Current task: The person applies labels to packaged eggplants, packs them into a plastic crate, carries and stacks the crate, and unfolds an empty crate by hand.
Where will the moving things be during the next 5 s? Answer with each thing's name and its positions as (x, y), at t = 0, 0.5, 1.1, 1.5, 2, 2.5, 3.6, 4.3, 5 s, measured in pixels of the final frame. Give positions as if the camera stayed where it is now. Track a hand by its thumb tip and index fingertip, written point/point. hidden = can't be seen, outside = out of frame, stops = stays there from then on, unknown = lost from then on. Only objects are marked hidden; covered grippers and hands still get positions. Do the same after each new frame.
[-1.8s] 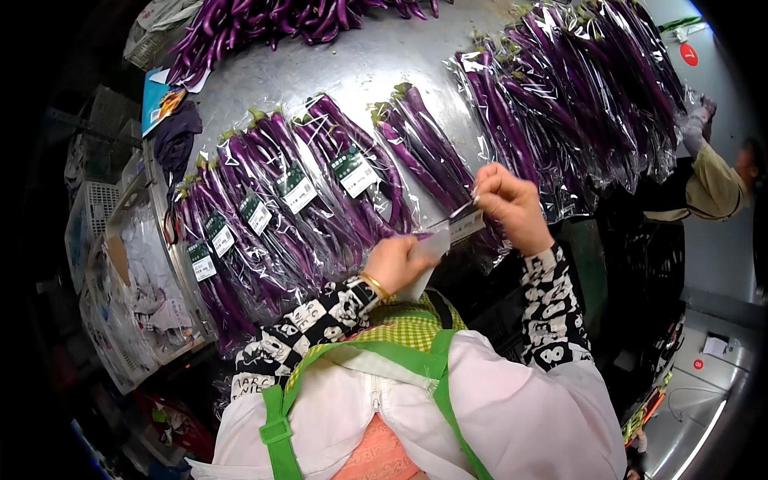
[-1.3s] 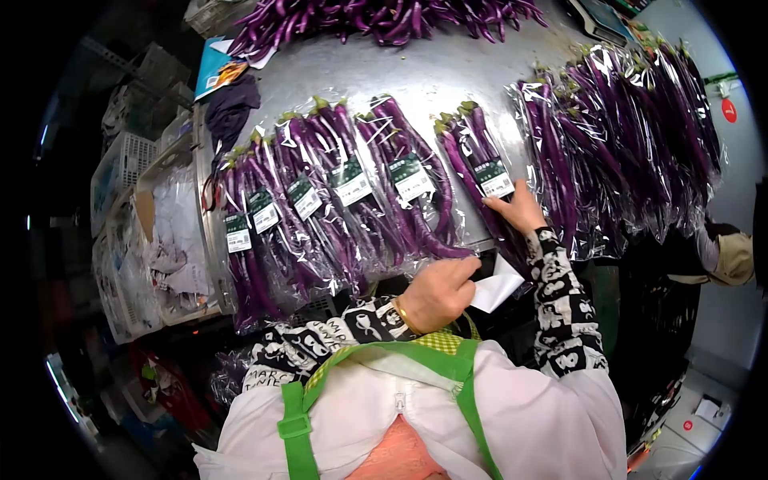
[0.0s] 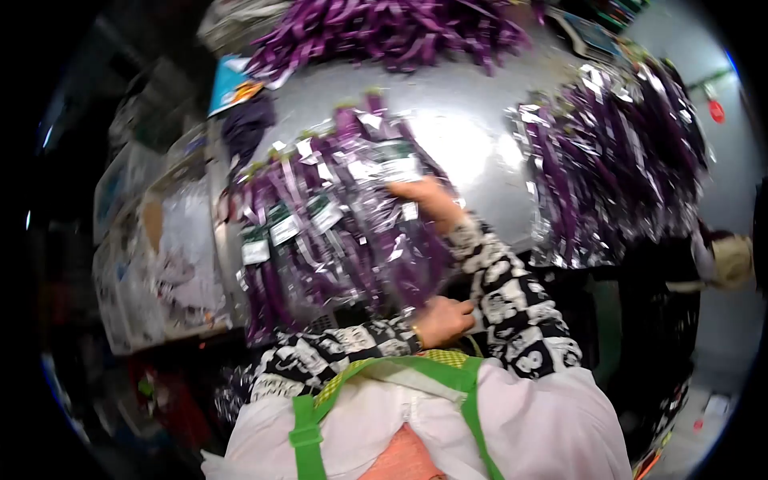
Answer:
white label backing strip: (497, 304) (503, 287) (504, 261) (502, 275) (543, 332) (529, 293) (522, 265) (518, 301) (546, 330)
bag of eggplants: (390, 198) (373, 196) stops
bag of eggplants: (546, 180) (544, 169) (528, 180) (528, 180) (466, 175) (470, 182) stops
bag of eggplants: hidden hidden hidden hidden hidden (679, 119) (540, 194) (540, 194) (523, 159)
green and white label: (396, 162) (364, 186) stops
green and white label: hidden hidden (515, 257) (529, 221) (457, 176) stops
green and white label: hidden hidden hidden hidden hidden hidden (508, 274) (518, 206) (473, 209)
left hand: (462, 332)/(462, 324) (495, 288)/(491, 285) (512, 246)/(510, 244) (483, 301)/(475, 293) (544, 324)/(544, 314) (519, 285)/(528, 280) (525, 252)/(510, 258) (497, 296)/(492, 289) (535, 347)/(538, 337)
right hand: (391, 185)/(389, 186) (542, 215)/(569, 204) (532, 249)/(528, 233) (536, 201)/(533, 198) (463, 178)/(472, 145) (675, 153)/(685, 143) (545, 257)/(540, 243) (529, 188)/(531, 182) (531, 153)/(534, 175)

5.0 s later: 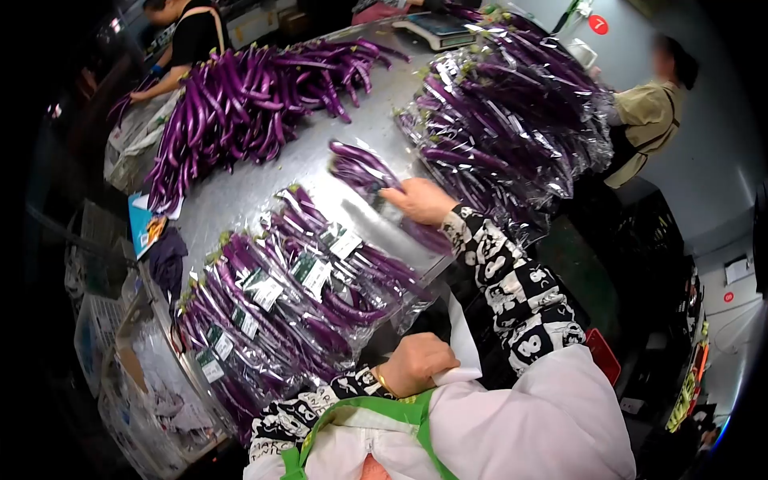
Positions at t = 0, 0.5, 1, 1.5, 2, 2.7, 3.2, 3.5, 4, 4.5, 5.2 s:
white label backing strip: (460, 354) (449, 318) (450, 307) (443, 305) (420, 287) (450, 324) (452, 290) (530, 277) (493, 221) (443, 222) (434, 219)
bag of eggplants: (386, 198) (321, 280) stops
bag of eggplants: hidden (518, 91) (463, 140) (414, 231) (424, 214) (424, 214) (424, 214) (424, 214) (408, 221) (377, 233) (380, 228)
bag of eggplants: hidden hidden hidden hidden hidden hidden hidden hidden (532, 119) (508, 118) (431, 179)
green and white label: (364, 264) (317, 290) stops
green and white label: hidden hidden hidden (453, 297) (427, 275) (426, 211) (438, 200) (438, 200) (402, 213) (368, 225) (375, 225)
left hand: (457, 373)/(453, 365) (456, 332)/(452, 318) (452, 314)/(452, 301) (438, 303)/(440, 294) (422, 277)/(422, 268) (438, 326)/(431, 324) (465, 262)/(447, 248) (507, 237)/(501, 234) (451, 211)/(445, 210) (409, 201)/(410, 201) (430, 201)/(402, 187)
right hand: (385, 193)/(403, 208) (509, 110)/(530, 77) (471, 150)/(473, 133) (404, 207)/(403, 199) (431, 268)/(419, 257) (418, 197)/(419, 194) (470, 321)/(451, 309) (583, 308)/(567, 302) (555, 178)/(568, 150) (518, 143)/(522, 129) (458, 206)/(460, 178)

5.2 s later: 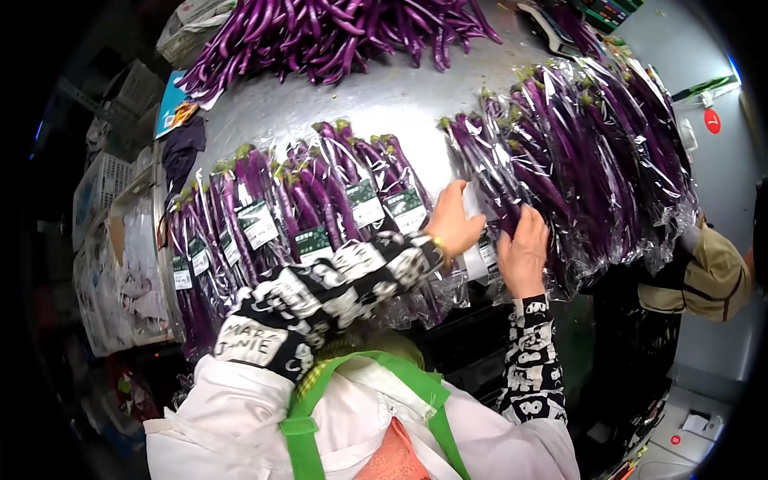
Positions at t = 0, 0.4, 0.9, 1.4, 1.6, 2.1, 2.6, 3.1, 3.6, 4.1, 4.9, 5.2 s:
bag of eggplants: (259, 228) (259, 228) (259, 228) (259, 228) (259, 228) (259, 228) (259, 228) (259, 228) (259, 228) (271, 247) (224, 293) (217, 293)
bag of eggplants: (362, 198) (362, 198) (358, 239) (291, 273) (277, 292) (201, 327) (152, 432) (197, 453) (220, 425) hidden hidden hidden
bag of eggplants: (312, 222) (328, 244) (300, 232) (324, 202) (317, 236) (287, 265) (253, 301) (219, 426) (236, 430) stops
bag of eggplants: (410, 216) (409, 220) (377, 254) (292, 293) (298, 311) (223, 368) (162, 453) (193, 461) (204, 433) hidden hidden hidden
bag of eggplants: hidden hidden hidden hidden hidden hidden hidden hidden (344, 201) (344, 201) (343, 221) (235, 262)
bag of eggplants: hidden hidden hidden hidden hidden hidden hidden hidden hidden hidden (222, 271) (250, 253)
green and white label: (257, 223) (257, 223) (257, 223) hidden hidden hidden hidden hidden hidden (250, 229) (219, 320) (221, 329)
green and white label: (407, 210) (407, 212) (373, 250) (301, 297) (308, 322) (258, 401) (173, 461) (198, 468) (209, 443) hidden hidden hidden
left hand: (477, 215)/(455, 182) (327, 224)/(288, 208) (328, 235)/(349, 228) (264, 275)/(278, 264) (274, 293)/(294, 273) (222, 347)/(228, 279) (153, 450)/(146, 435) (183, 458)/(179, 444) (198, 437)/(198, 434) (170, 387)/(174, 370) (191, 330)/(225, 282) (187, 328)/(210, 302)
right hand: (503, 234)/(521, 207) (408, 215)/(425, 217) (378, 249)/(386, 227) (324, 216)/(344, 202) (303, 233)/(316, 219) (364, 184)/(374, 177) (225, 297)/(235, 286) (208, 440)/(213, 432) (211, 434)/(214, 425) (248, 273)/(275, 263) (313, 224)/(333, 217) (202, 307)/(212, 286)

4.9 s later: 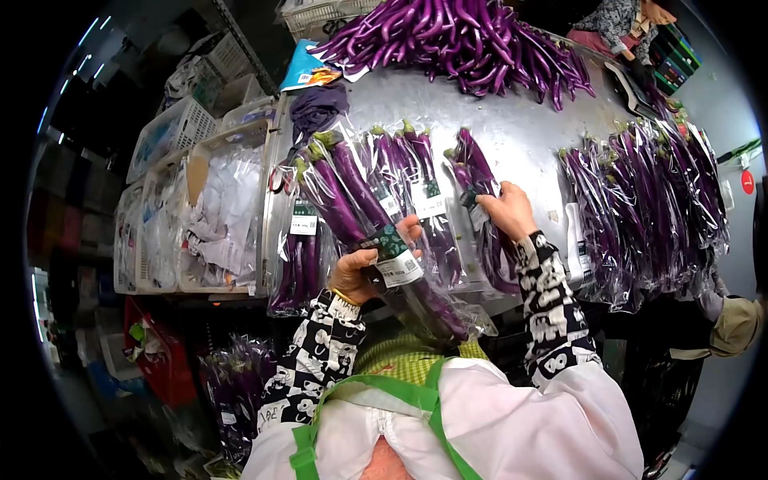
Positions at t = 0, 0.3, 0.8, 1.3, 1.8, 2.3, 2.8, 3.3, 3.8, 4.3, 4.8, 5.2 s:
bag of eggplants: (382, 240) (373, 239) (190, 368) (220, 433) (226, 419) (232, 394) (231, 400) (231, 406) (230, 413) stops
bag of eggplants: (486, 210) (418, 209) (208, 343) (232, 421) (242, 414) (252, 393) hidden hidden hidden hidden hidden hidden
bag of eggplants: (432, 204) (424, 207) (417, 211) (408, 229) (268, 410) stops
bag of eggplants: (390, 180) (390, 180) (390, 180) (390, 180) (390, 180) (390, 180) (403, 217) (416, 203) (349, 213) (343, 207) (240, 246) (204, 338)
bag of eggplants: (344, 224) (344, 224) (344, 224) (344, 224) (344, 224) (344, 224) (344, 224) (344, 224) (328, 222) (325, 222) (215, 273) (197, 350)
bag of eggplants: (302, 234) (302, 234) (302, 234) (302, 234) (302, 234) (302, 234) (302, 234) (315, 232) (302, 223) (182, 336) (259, 419) (254, 428)
green and white label: (394, 257) (395, 266) (202, 374) (227, 446) (233, 436) hidden hidden hidden (229, 419) stops
left hand: (374, 255)/(411, 222) (357, 255)/(396, 235) (174, 388)/(172, 368) (215, 441)/(210, 422) (224, 435)/(225, 427) (224, 405)/(215, 395) (247, 289)/(236, 277) (323, 221)/(297, 209) (301, 218)/(288, 212) (199, 351)/(179, 338) (268, 429)/(248, 418) (257, 458)/(252, 469)
right hand: (482, 199)/(494, 200) (418, 227)/(418, 215) (418, 204)/(421, 206) (394, 252)/(400, 239) (260, 422)/(266, 412) (293, 314)/(297, 298) (393, 218)/(405, 214) (405, 191)/(405, 184) (334, 214)/(343, 210) (336, 208)/(341, 203) (228, 273)/(228, 260) (217, 346)/(208, 333)

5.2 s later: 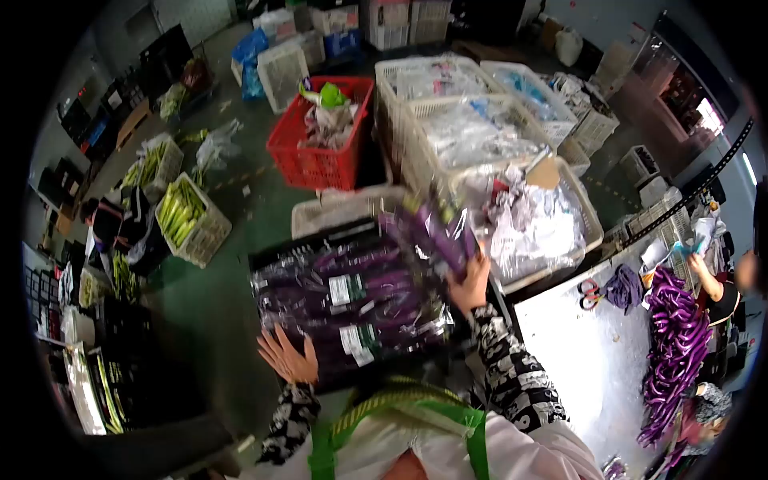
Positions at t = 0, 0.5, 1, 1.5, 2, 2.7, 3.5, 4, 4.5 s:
black plastic crate: (378, 300) (378, 300) (378, 300) (361, 289) (365, 291) (228, 318) (177, 221) (191, 139) (237, 82)
bag of eggplants: (348, 286) (348, 286) (348, 286) (348, 284) (353, 288) (223, 310) (171, 213) (177, 143) (227, 80)
bag of eggplants: (381, 341) (381, 341) (381, 341) (383, 350) (385, 349) (242, 375) (174, 264) (170, 176) (209, 104)
bag of eggplants: (444, 246) (442, 245) (462, 250) (445, 243) (451, 246) (292, 302) (212, 173) (224, 111) (267, 70)
bag of eggplants: (432, 240) (436, 245) (453, 250) (438, 246) (444, 249) (299, 298) (219, 176) (224, 117) (268, 74)
bag of eggplants: (360, 338) (360, 338) (360, 338) (361, 328) (366, 328) (217, 352) (158, 241) (167, 155) (213, 87)
green and white label: (347, 288) (347, 288) (347, 288) (347, 285) (354, 289) (215, 313) (164, 214) (171, 141) (222, 77)
left hand: (306, 334)/(277, 324) (306, 329)/(285, 317) (295, 295)/(275, 284) (285, 319)/(261, 324) (290, 319)/(280, 337) (193, 325)/(195, 330) (146, 240)/(148, 252) (150, 171)/(149, 177) (200, 95)/(199, 100)
right hand: (452, 273)/(468, 262) (451, 289)/(465, 283) (465, 297)/(471, 294) (472, 282)/(481, 265) (480, 268)/(483, 267) (345, 326)/(352, 327) (244, 192)/(250, 190) (236, 113)/(245, 112) (270, 72)/(280, 74)

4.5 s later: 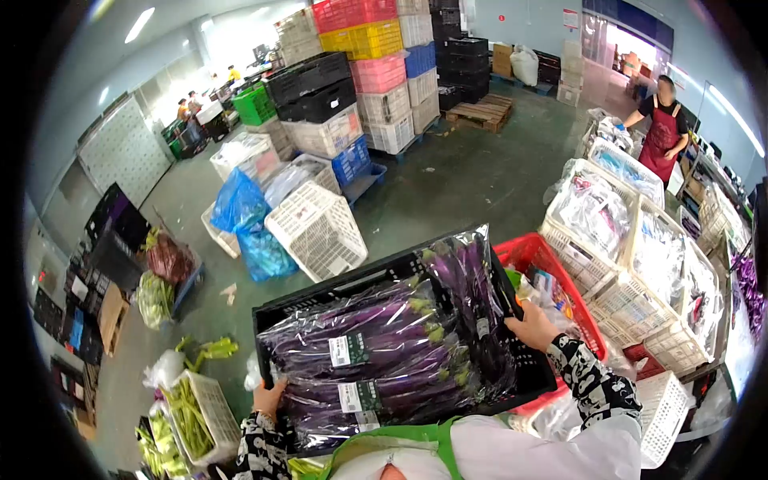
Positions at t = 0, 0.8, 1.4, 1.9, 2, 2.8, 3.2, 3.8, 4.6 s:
black plastic crate: (396, 348) (404, 160) (456, 106) (479, 89) (483, 84) (483, 44) (484, 38) (487, 29) (480, 26)
bag of eggplants: (354, 346) (384, 154) (444, 102) (474, 84) (479, 80) (480, 41) (481, 37) (481, 28) (473, 25)
bag of eggplants: (374, 420) (369, 184) (434, 119) (465, 97) (471, 92) (482, 49) (485, 42) (492, 29) (487, 26)
bag of eggplants: (472, 306) (458, 157) (496, 106) (513, 89) (515, 83) (504, 41) (503, 35) (498, 26) (484, 22)
bag of eggplants: (460, 308) (453, 156) (492, 106) (510, 89) (512, 84) (503, 41) (501, 35) (497, 26) (483, 22)
bag of eggplants: (366, 394) (373, 145) (437, 89) (467, 75) (472, 71) (480, 34) (484, 28) (490, 19) (484, 17)
green and white label: (348, 350) (379, 151) (443, 99) (473, 83) (479, 79) (481, 40) (483, 36) (482, 27) (474, 24)
left hand: (283, 379)/(279, 382) (333, 169)/(327, 174) (408, 108)/(402, 113) (442, 88)/(433, 91) (451, 81)/(441, 84) (458, 42)/(456, 44) (461, 35)/(459, 36) (467, 26)/(467, 27) (468, 24)/(469, 26)
right hand: (508, 319)/(517, 311) (476, 169)/(486, 172) (508, 115)/(516, 118) (522, 97)/(526, 99) (526, 96)/(529, 97) (519, 50)/(520, 51) (516, 46)/(517, 47) (508, 33)/(509, 34) (490, 27)/(490, 28)

